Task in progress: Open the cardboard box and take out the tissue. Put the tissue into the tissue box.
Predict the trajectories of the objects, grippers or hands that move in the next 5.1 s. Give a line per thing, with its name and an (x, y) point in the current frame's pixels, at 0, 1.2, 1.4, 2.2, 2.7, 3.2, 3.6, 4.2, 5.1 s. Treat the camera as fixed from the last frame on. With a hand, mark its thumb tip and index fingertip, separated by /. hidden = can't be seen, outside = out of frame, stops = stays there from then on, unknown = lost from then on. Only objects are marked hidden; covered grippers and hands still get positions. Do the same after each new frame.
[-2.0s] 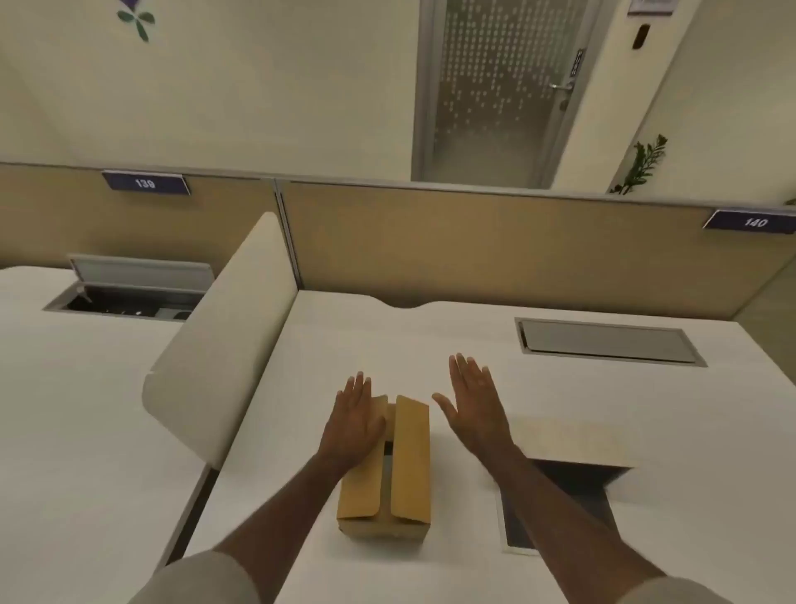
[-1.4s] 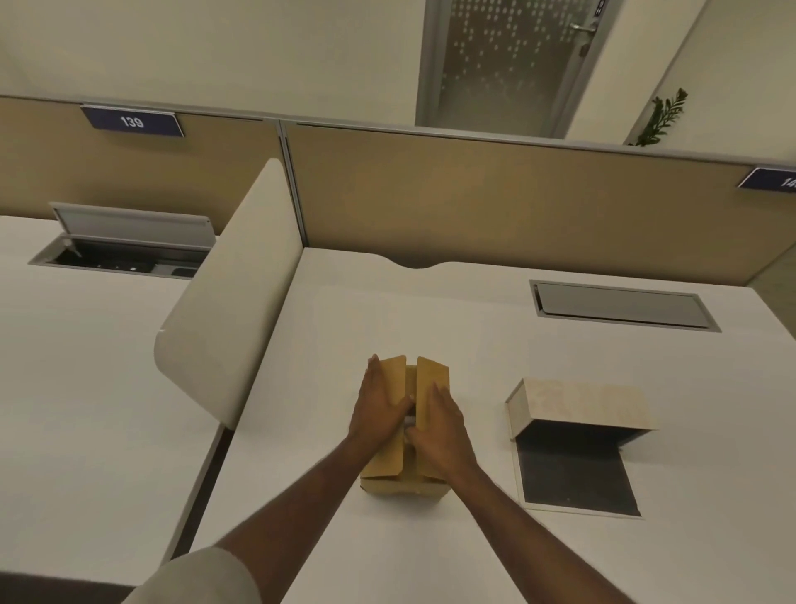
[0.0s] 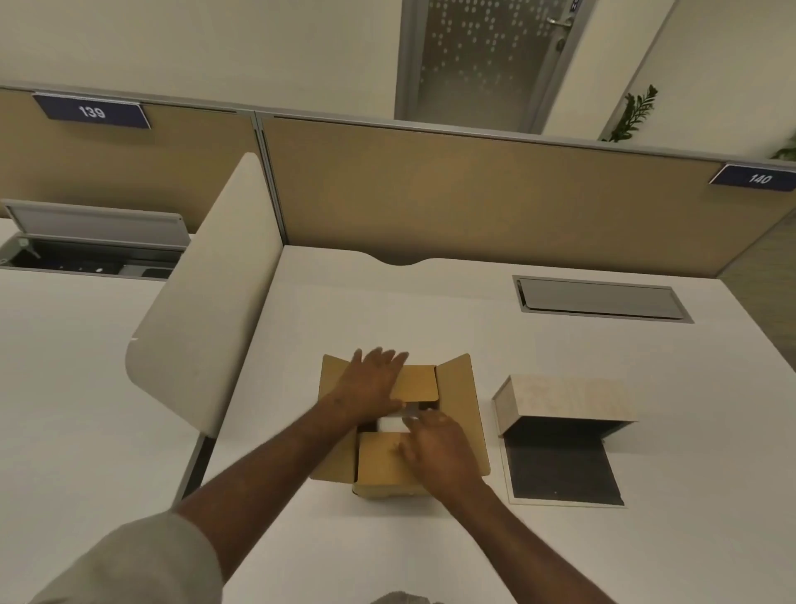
stack of white tissues: (392, 423) (392, 423) (392, 423) (414, 428) (418, 423) (437, 398) (530, 403) (602, 461) (566, 455)
left hand: (404, 401)/(405, 349) (383, 340)/(386, 330) (405, 418)/(397, 402) (415, 421)/(403, 426) (425, 411)/(405, 399) (471, 401)/(436, 361) (539, 426)/(523, 375) (588, 477)/(583, 436) (532, 474)/(506, 433)
right hand: (396, 434)/(401, 412) (405, 481)/(411, 430) (417, 389)/(416, 364) (397, 373)/(405, 342) (411, 353)/(419, 323) (453, 411)/(421, 331) (536, 411)/(524, 333) (614, 479)/(597, 423) (616, 473)/(619, 453)

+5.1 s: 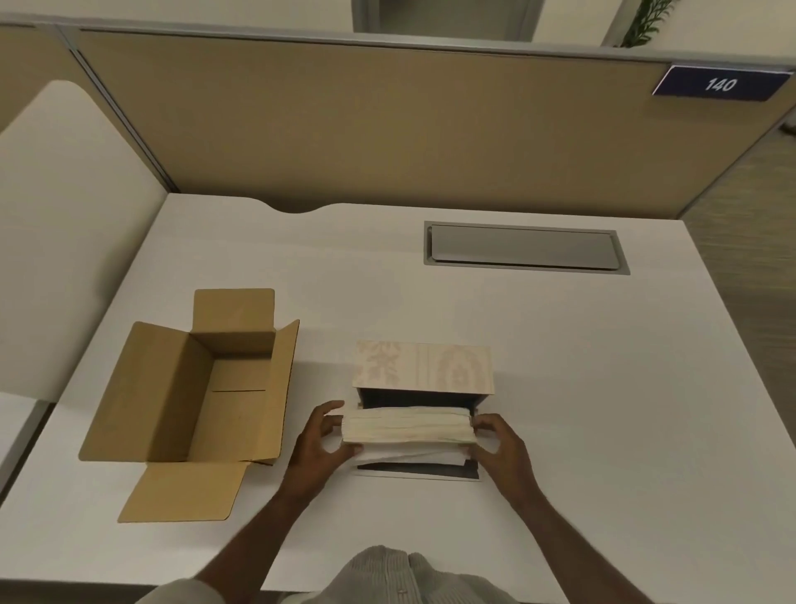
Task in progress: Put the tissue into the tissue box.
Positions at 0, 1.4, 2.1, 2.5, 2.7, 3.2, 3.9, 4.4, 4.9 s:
stack of white tissues: (408, 428) (401, 443) (417, 429) (420, 424) (420, 422) (419, 416) stops
left hand: (362, 449)/(344, 405) (358, 451)/(354, 421) (370, 422)/(362, 405) (375, 414)/(356, 397) (375, 412)/(355, 393) (374, 404)/(357, 388) (378, 402)/(311, 374) (374, 405)/(318, 375) (363, 323)/(362, 351)
right hand: (462, 448)/(471, 427) (443, 459)/(424, 409) (465, 431)/(482, 410) (468, 419)/(485, 408) (470, 413)/(486, 410) (468, 407)/(484, 404) (469, 404)/(522, 387) (483, 406)/(504, 384) (486, 325)/(479, 352)

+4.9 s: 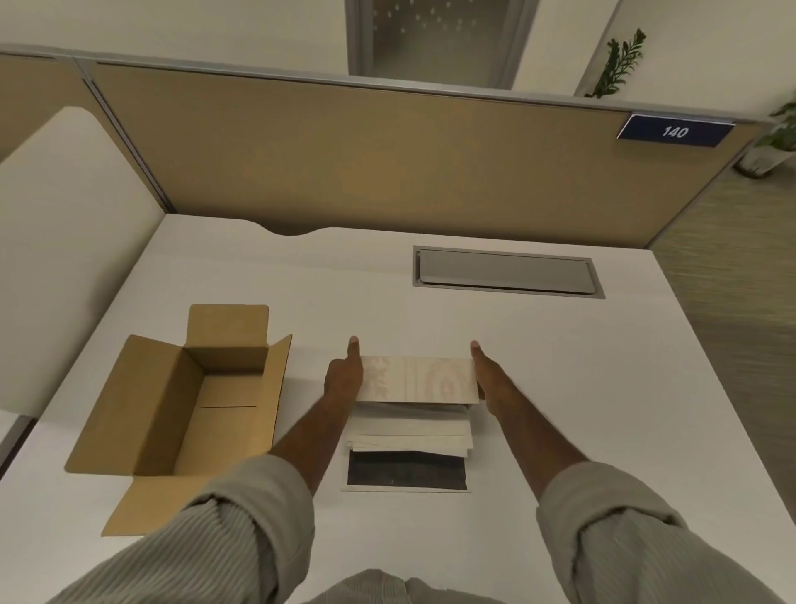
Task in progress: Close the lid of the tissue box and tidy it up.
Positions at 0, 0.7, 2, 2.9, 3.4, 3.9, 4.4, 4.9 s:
pale wood-pattern tissue box: (414, 400) (410, 446) (394, 441) (419, 452) (423, 443) (423, 444) (424, 450) (423, 451)
left hand: (354, 339)/(352, 367) (352, 448)/(339, 414) (390, 482)/(404, 404) (416, 488)/(444, 402) (422, 470)/(443, 389) (422, 472)/(445, 391) (418, 484)/(445, 404) (417, 487)/(446, 406)
right hand: (471, 342)/(465, 369) (467, 456)/(458, 435) (427, 478)/(424, 447) (449, 465)/(461, 437) (423, 572)/(416, 528) (436, 554)/(429, 513) stops

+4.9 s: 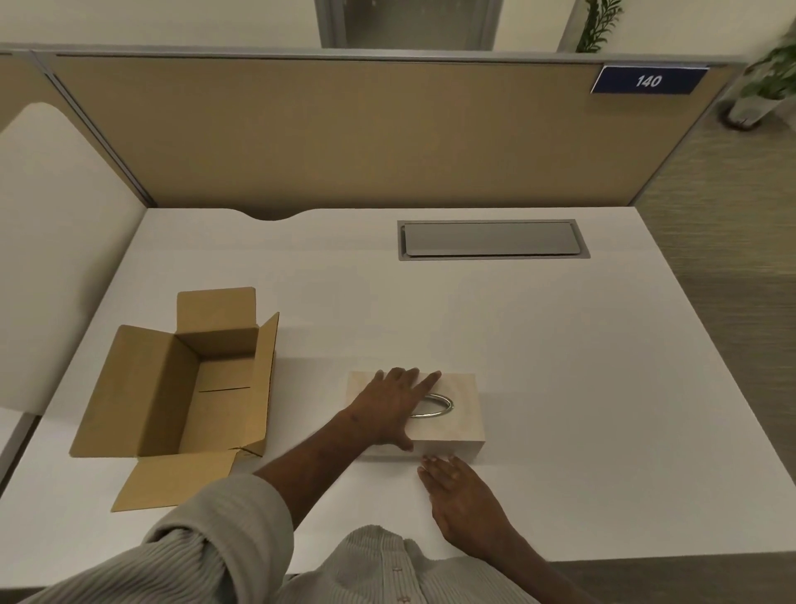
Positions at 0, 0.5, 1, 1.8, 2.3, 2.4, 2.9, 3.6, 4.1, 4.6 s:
stack of white tissues: hidden (412, 424) (412, 424) (415, 410) (413, 404) (414, 403) (404, 401) hidden hidden hidden
pale wood-pattern tissue box: (415, 413) (414, 404) (415, 383) (413, 376) (413, 376) (413, 376) (410, 376) (409, 399) (409, 398) (415, 413)
left hand: (412, 447)/(435, 369) (417, 395)/(419, 349) (406, 345)/(396, 334) (402, 448)/(406, 381) (391, 433)/(402, 375) (391, 433)/(403, 374) (424, 484)/(400, 423) (431, 472)/(398, 420) (407, 485)/(398, 437) (384, 408)/(371, 366)
right hand: (435, 505)/(426, 477) (438, 513)/(429, 477) (449, 489)/(435, 460) (437, 440)/(427, 383) (433, 423)/(420, 372) (432, 424)/(419, 374) (430, 369)/(437, 337) (427, 410)/(422, 378) (439, 388)/(417, 361) (436, 438)/(424, 425)

